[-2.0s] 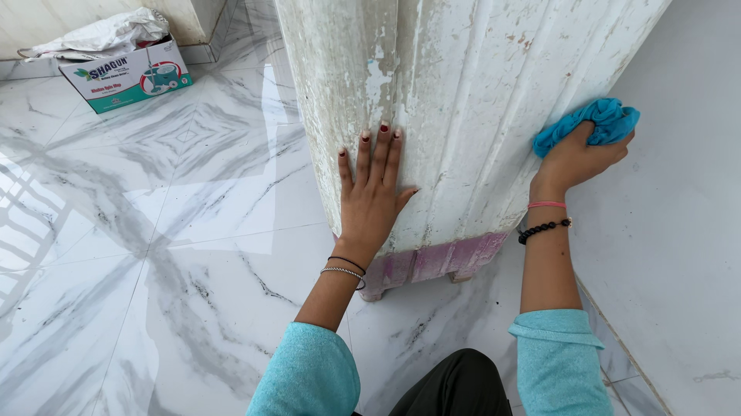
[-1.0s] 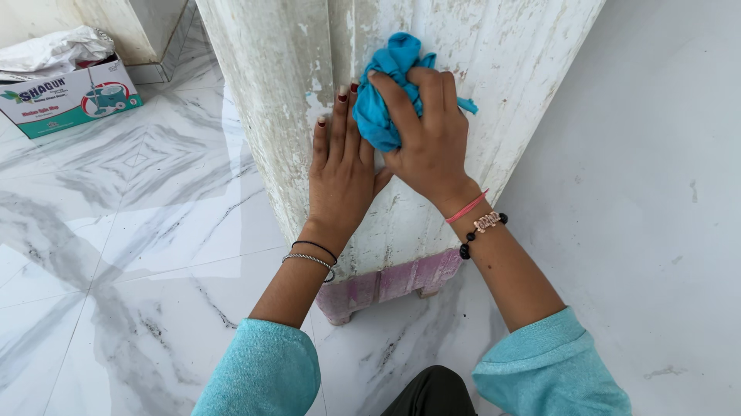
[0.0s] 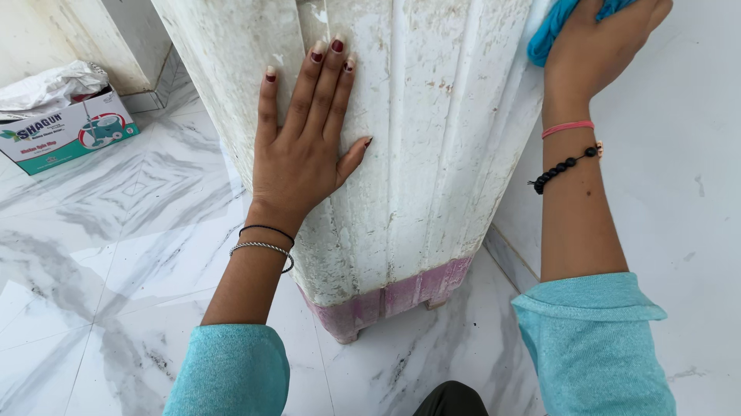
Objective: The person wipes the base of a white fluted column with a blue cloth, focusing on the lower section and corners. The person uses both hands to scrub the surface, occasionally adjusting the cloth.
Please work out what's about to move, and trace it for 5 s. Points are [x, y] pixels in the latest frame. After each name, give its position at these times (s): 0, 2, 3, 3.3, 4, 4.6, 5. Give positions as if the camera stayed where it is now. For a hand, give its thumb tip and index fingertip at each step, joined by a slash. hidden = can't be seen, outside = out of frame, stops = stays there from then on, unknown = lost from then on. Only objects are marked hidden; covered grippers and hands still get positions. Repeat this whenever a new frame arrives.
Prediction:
blue cloth: [567, 18] [393, 71] [304, 167] [408, 169] [345, 210] [337, 246] [373, 224]
left hand: [372, 131]/[346, 65] [285, 219]/[240, 152] [288, 227]/[226, 169] [287, 237]/[230, 182] [286, 249]/[250, 206] [299, 290]/[271, 244] [300, 302]/[267, 257]
right hand: [590, 1]/outside [404, 31]/[436, 19] [304, 184]/[296, 154] [402, 173]/[424, 149] [336, 217]/[358, 200] [327, 254]/[344, 236] [364, 230]/[378, 211]

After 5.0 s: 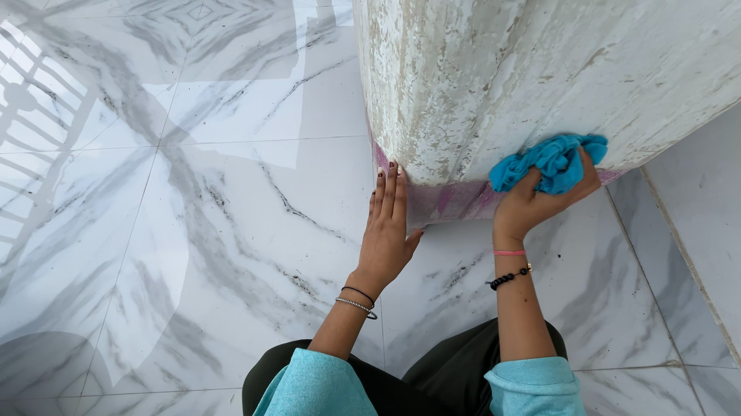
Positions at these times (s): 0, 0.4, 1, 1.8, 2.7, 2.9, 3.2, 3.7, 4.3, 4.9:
blue cloth: [549, 162] [424, 205] [429, 228] [426, 204] [412, 229] [405, 214] [413, 233] [416, 227] [511, 222] [602, 195]
left hand: [420, 233]/[399, 172] [393, 240]/[379, 187] [396, 242]/[382, 194] [369, 214]/[376, 210] [374, 211]/[378, 210] [369, 208]/[374, 203] [379, 216]/[380, 215] [381, 212]/[387, 212] [444, 246]/[438, 217] [503, 245]/[502, 203]
right hand: [531, 167]/[564, 145] [406, 210]/[408, 195] [421, 234]/[409, 227] [409, 208]/[411, 201] [405, 236]/[418, 219] [392, 221]/[413, 213] [418, 229]/[435, 223] [416, 222]/[433, 219] [509, 219]/[533, 218] [602, 196]/[630, 190]

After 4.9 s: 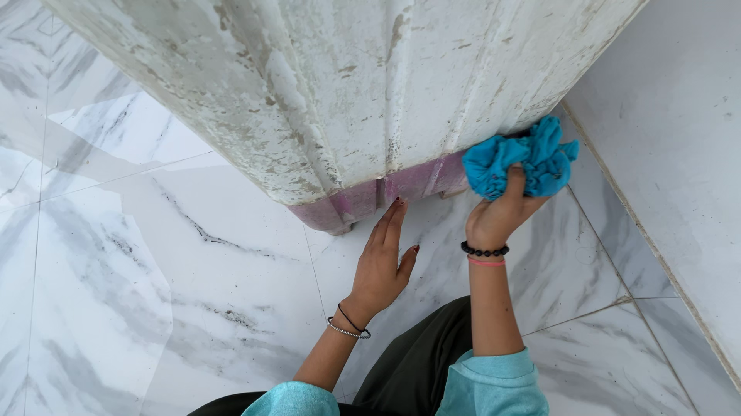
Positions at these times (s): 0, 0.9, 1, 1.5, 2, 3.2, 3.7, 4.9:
blue cloth: [521, 162] [526, 158] [508, 175] [469, 175] [427, 174] [330, 237] [242, 166] outside
left hand: [415, 249]/[402, 201] [446, 243]/[446, 197] [441, 243]/[440, 197] [421, 257]/[416, 211] [378, 274]/[367, 225] [287, 286]/[276, 255] [267, 297]/[231, 261] [380, 290]/[380, 251]
right hand: [520, 164]/[554, 148] [508, 168]/[548, 149] [511, 172]/[536, 162] [448, 186]/[482, 164] [411, 182]/[443, 158] [311, 250]/[321, 232] [213, 235]/[206, 185] [541, 38]/outside

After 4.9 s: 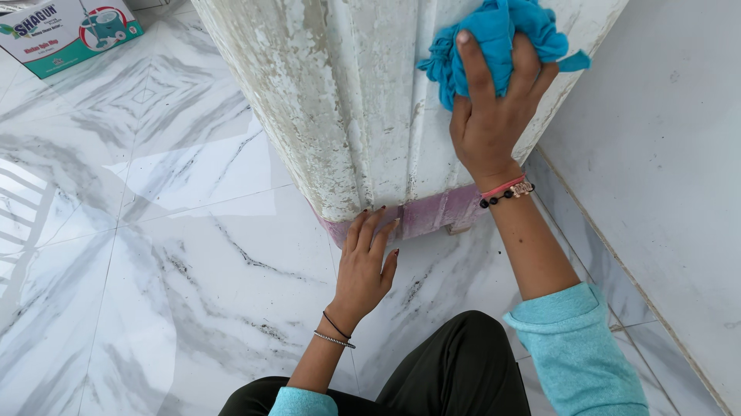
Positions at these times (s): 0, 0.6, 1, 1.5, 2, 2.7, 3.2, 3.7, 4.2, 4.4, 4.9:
blue cloth: [496, 49] [564, 49] [526, 136] [559, 82] outside [392, 55] outside [279, 94] outside outside outside
left hand: [392, 254]/[392, 222] [424, 193]/[442, 161] [434, 148]/[450, 107] [434, 150]/[450, 109] [365, 130]/[373, 79] [328, 154]/[298, 108] [274, 186]/[233, 124] [234, 152]/[181, 67] outside outside outside
right hand: [478, 84]/[464, 45] [516, 82]/[535, 43] [508, 145]/[542, 118] [534, 90]/[575, 61] [558, 3]/outside [368, 86]/[361, 44] [289, 28]/outside [259, 125]/[234, 114] outside outside outside

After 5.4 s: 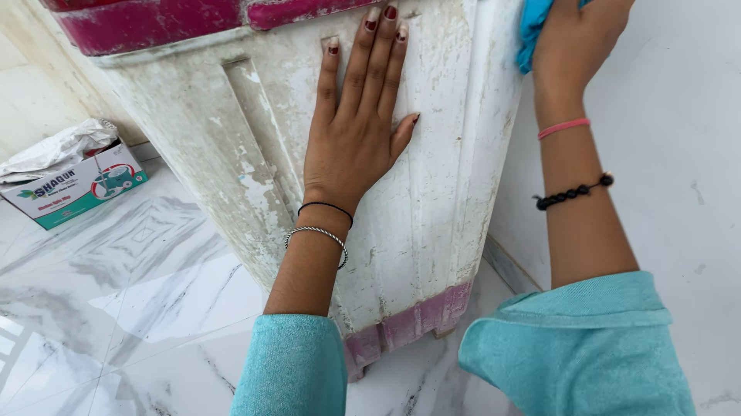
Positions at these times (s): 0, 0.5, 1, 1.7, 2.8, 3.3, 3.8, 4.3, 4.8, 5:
blue cloth: [542, 25] [519, 45] [500, 67] [540, 99] [499, 170] [507, 185] [492, 225] [471, 269] [458, 282] [463, 259]
left hand: [421, 108]/[399, 36] [426, 111]/[403, 47] [429, 116]/[409, 58] [445, 138]/[434, 86] [454, 165]/[452, 109] [464, 185]/[475, 141] [458, 222]/[474, 187] [451, 240]/[468, 210] [435, 272]/[455, 243] [431, 274]/[449, 245]
right hand: outside [517, 19]/outside [510, 35]/[521, 31] [518, 100]/[541, 73] [480, 183]/[491, 161] [492, 195]/[505, 180] [493, 219]/[503, 208] [480, 264]/[482, 256] [465, 279]/[470, 273] [462, 262]/[473, 254]

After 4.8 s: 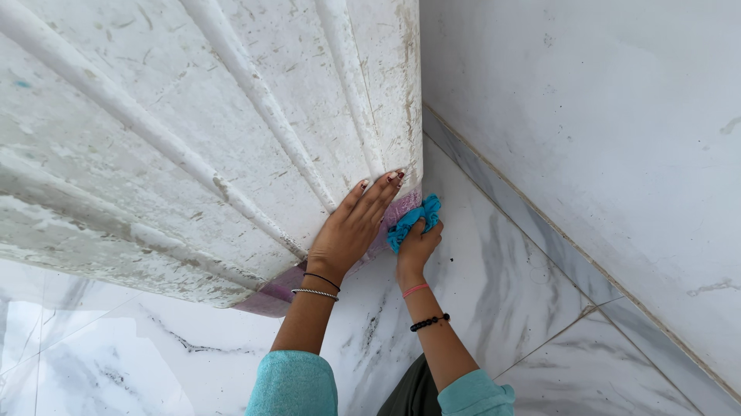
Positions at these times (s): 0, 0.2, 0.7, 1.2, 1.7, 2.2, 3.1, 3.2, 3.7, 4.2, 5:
blue cloth: [415, 220] [413, 196] [413, 179] [409, 99] outside outside hidden hidden hidden hidden hidden
left hand: [379, 221]/[396, 182] [373, 225]/[389, 186] [345, 227]/[352, 176] [229, 175]/[205, 72] unknown
right hand: [421, 216]/[427, 206] [412, 200]/[424, 186] [417, 184]/[432, 165] [420, 92]/[433, 70] outside unknown

